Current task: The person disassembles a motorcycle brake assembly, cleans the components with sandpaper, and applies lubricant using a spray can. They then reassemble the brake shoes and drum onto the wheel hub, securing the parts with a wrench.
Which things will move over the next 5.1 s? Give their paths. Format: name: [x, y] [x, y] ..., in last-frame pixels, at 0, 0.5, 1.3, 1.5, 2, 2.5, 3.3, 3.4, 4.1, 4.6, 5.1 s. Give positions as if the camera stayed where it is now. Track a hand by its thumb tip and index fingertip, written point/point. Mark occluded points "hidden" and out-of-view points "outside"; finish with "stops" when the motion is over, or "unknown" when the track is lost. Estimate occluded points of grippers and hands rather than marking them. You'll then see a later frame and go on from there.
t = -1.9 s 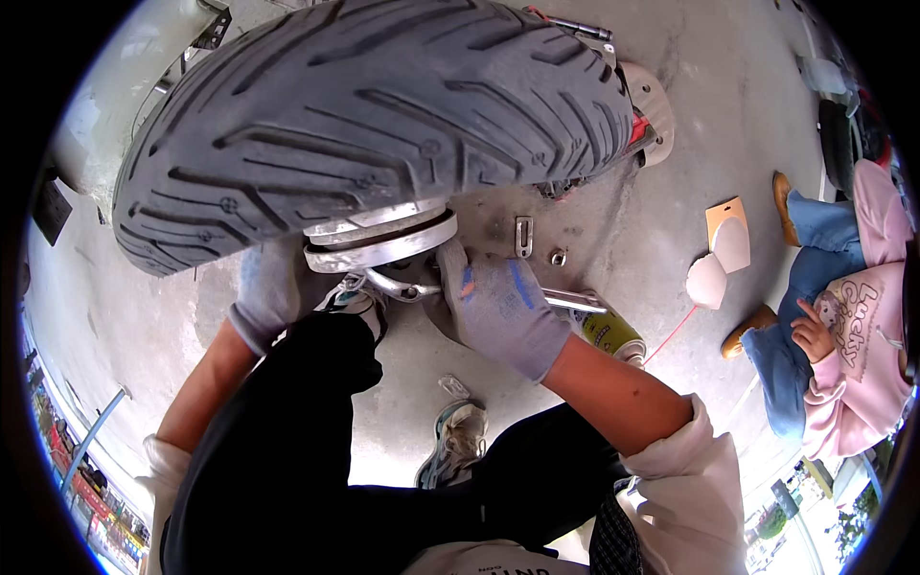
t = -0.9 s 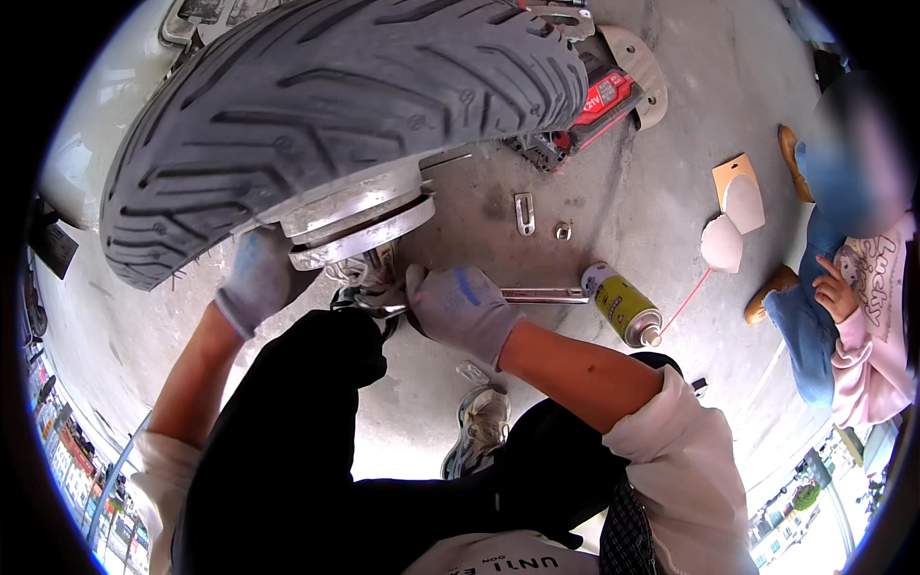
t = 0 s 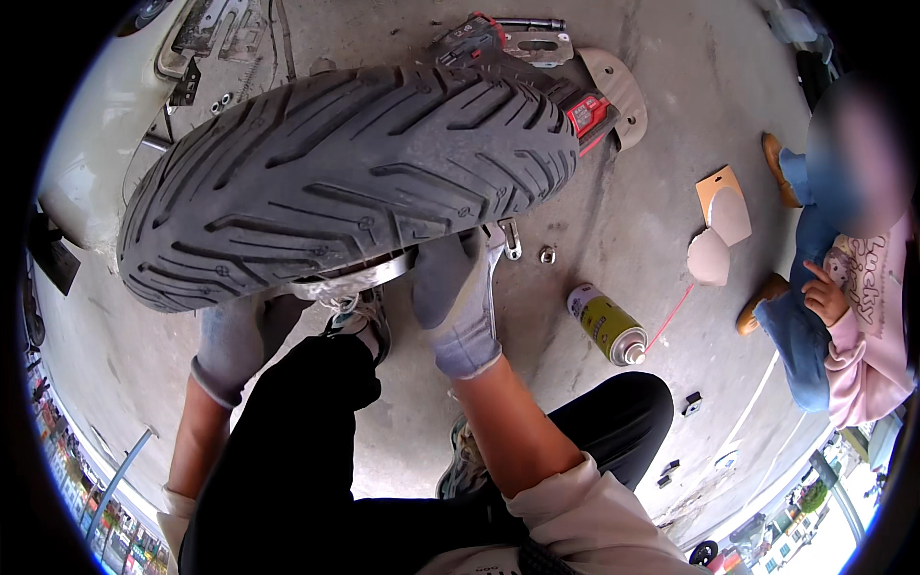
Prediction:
scooter wheel with black tire: [349, 184] [339, 226] [302, 167] [352, 91] stops
round metal brake backing plate: [354, 276] [327, 283] [293, 294] [320, 319] [308, 392] [427, 330] [377, 398] [393, 397] [457, 332] [473, 322] [458, 329]
pair of old brake shoes: hidden hidden hidden [336, 299] [338, 436] [432, 343] [379, 394] [390, 403] [470, 362] [469, 339] [448, 342]
left hand: [303, 298]/[298, 273] [261, 299]/[263, 259] [245, 312]/[246, 283] [249, 327]/[274, 295] [202, 411]/[217, 384] [360, 345]/[376, 312] [344, 397]/[424, 319] [358, 396]/[430, 323] [377, 270]/[407, 288] [423, 326]/[426, 293] [468, 370]/[459, 363]
right hand: [421, 214]/[415, 226] [392, 236]/[402, 220] [367, 223]/[358, 227] [402, 259]/[388, 268] [375, 246]/[331, 265] [491, 255]/[465, 262] [487, 390]/[478, 397] [490, 407]/[478, 417] [484, 373]/[479, 397] [493, 375]/[491, 383] [466, 383]/[475, 369]

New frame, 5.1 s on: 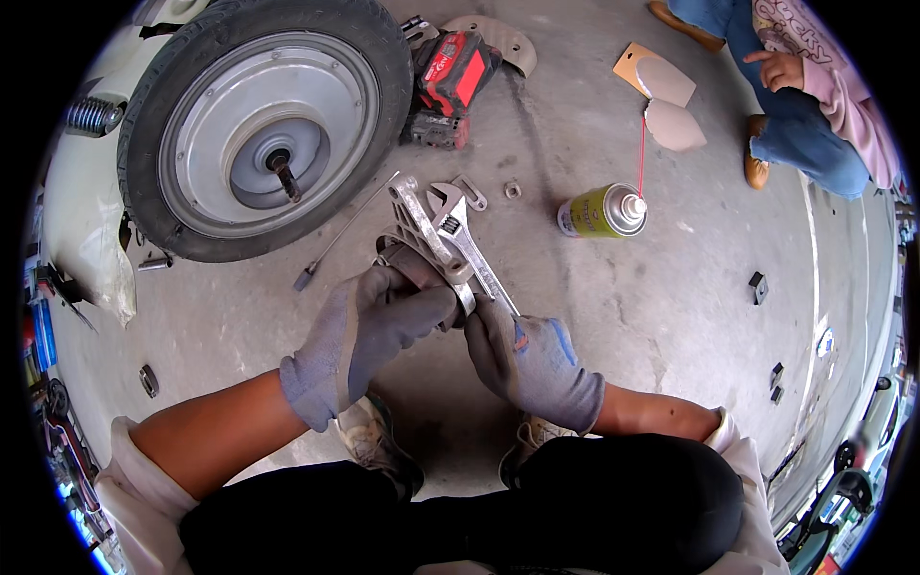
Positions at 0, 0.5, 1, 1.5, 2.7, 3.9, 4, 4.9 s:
scooter wheel with black tire: [266, 126] [266, 126] [266, 126] [266, 126] [266, 126] [289, 118] [271, 133] [268, 151]
round metal brake backing plate: [428, 270] [423, 278] [440, 276] [439, 283] [445, 371] [419, 370] stops
pair of old brake shoes: [407, 269] [405, 281] [420, 284] [385, 291] [593, 136] stops
left hand: [443, 293]/[443, 301] [431, 299]/[431, 300] [387, 268]/[384, 280] [393, 300]/[387, 281] [306, 256]/[315, 234] [172, 61]/[172, 44] [170, 77]/[169, 50] [134, 104]/[149, 118]
right hand: [480, 340]/[481, 320] [471, 344]/[470, 339] [488, 316]/[486, 327] [493, 312]/[487, 338] [500, 384]/[493, 378] [293, 166]/[288, 187] [296, 194]/[305, 185] [397, 7]/[376, 50]

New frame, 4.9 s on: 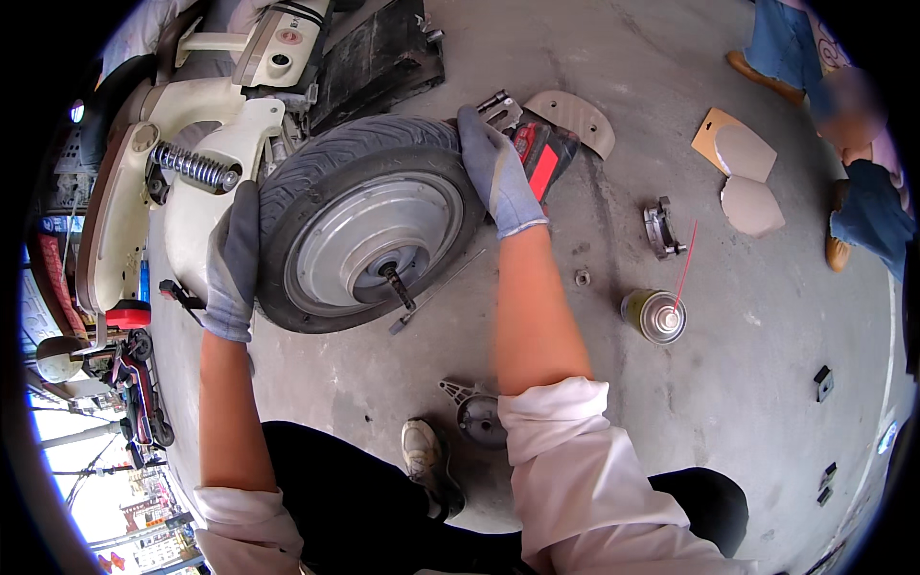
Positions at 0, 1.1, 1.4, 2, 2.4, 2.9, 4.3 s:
scooter wheel with black tire: [368, 230] [388, 212] [366, 226] [323, 223] [339, 224] [366, 249] [339, 243]
left hand: [247, 190]/[262, 190] [264, 228]/[288, 236] [249, 266]/[264, 250] [231, 268]/[223, 237] [247, 263]/[249, 241] [252, 238]/[262, 223] [235, 242]/[249, 223]
right hand: [467, 105]/[458, 138] [425, 102]/[426, 102] [376, 63]/[383, 97] [393, 63]/[403, 101] [386, 66]/[399, 92] [468, 145]/[466, 158] [380, 171]/[376, 173]

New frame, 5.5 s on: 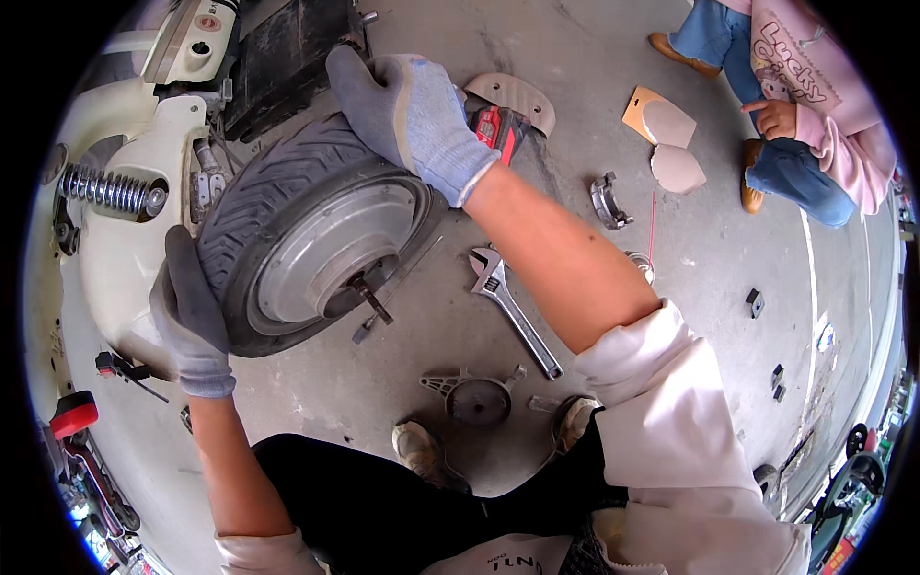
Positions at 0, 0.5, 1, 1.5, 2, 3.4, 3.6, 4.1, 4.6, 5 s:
scooter wheel with black tire: [319, 241] [298, 212] [313, 210] [299, 210] stops
round metal brake backing plate: [477, 401] [477, 401] [477, 401] [477, 401] [477, 401] [529, 337] [493, 341] [475, 333] [473, 339] [477, 341]
yellow-green spray can with red straw: [641, 267] [641, 267] [641, 267] [641, 267] [641, 267] [641, 267] [641, 267] [614, 359] [543, 395] [542, 393]
left hand: [177, 233]/[209, 243] [172, 213]/[180, 202] [176, 233]/[178, 214] [159, 214]/[164, 196] [423, 382]/[423, 355] [503, 390]/[505, 372] [460, 388]/[457, 364] [455, 377]/[457, 371] [454, 373]/[465, 376] [463, 375]/[470, 389]
right hand: [341, 87]/[356, 89] [446, 242]/[453, 249] [498, 219]/[496, 212] [470, 300]/[477, 291] [506, 384]/[495, 367] [596, 352]/[596, 346] [635, 317]/[689, 276] [610, 351]/[633, 274] [536, 419]/[519, 393] [533, 414]/[519, 391]

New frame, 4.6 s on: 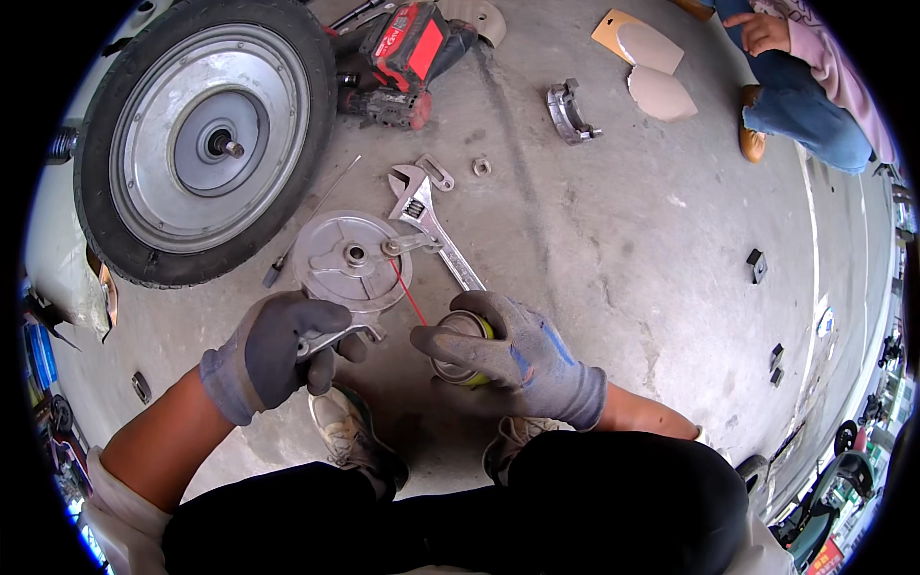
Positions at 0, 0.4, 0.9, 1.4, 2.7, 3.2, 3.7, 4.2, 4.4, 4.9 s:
round metal brake backing plate: [354, 260] [357, 263] [353, 268] [352, 272] [334, 286] [319, 311] [332, 312] [337, 313] [337, 308] [314, 275]
yellow-green spray can with red straw: [464, 349] [461, 347] [455, 349] [451, 349] [436, 356] [502, 320] [441, 352] [440, 353] [475, 321] [567, 212]
left hand: [335, 310]/[361, 320] [344, 314]/[365, 337] [345, 320]/[366, 332] [341, 316]/[364, 332] [328, 328]/[353, 349] [253, 338]/[271, 303] [263, 337]/[281, 299] [267, 339]/[285, 300] [275, 342]/[286, 307] [280, 340]/[303, 346]
right hand: [458, 385]/[425, 344] [454, 378]/[423, 341] [449, 380]/[413, 346] [450, 377]/[405, 349] [434, 383]/[390, 358] [478, 341]/[478, 259] [430, 394]/[395, 331] [427, 398]/[392, 332] [452, 349]/[453, 254] [586, 226]/[654, 179]

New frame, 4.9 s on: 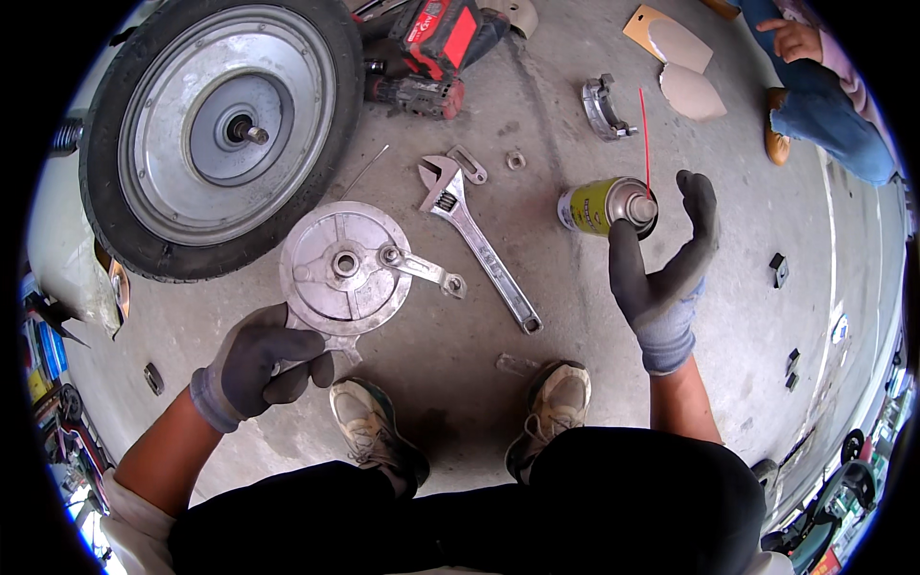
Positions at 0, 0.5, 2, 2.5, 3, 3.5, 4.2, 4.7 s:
round metal brake backing plate: [346, 267] [381, 269] [391, 274] [345, 321] [349, 389] [404, 371] [401, 356] [401, 356]
new brake shoes on orange card: hidden hidden hidden hidden hidden [107, 300] [127, 281] [134, 365]
left hand: [308, 336]/[331, 341] [360, 348]/[378, 344] [348, 352]/[363, 342] [322, 428]/[334, 386] [296, 388]/[299, 323] [357, 375]/[357, 344] [142, 261]/[132, 269] [177, 354]/[173, 342]
right hand: [627, 225]/[698, 181] [443, 351]/[452, 305] [505, 253]/[475, 176] [443, 337]/[407, 284] [424, 326]/[441, 323] [423, 314]/[431, 304] [482, 387]/[510, 380] [558, 311]/[592, 308]

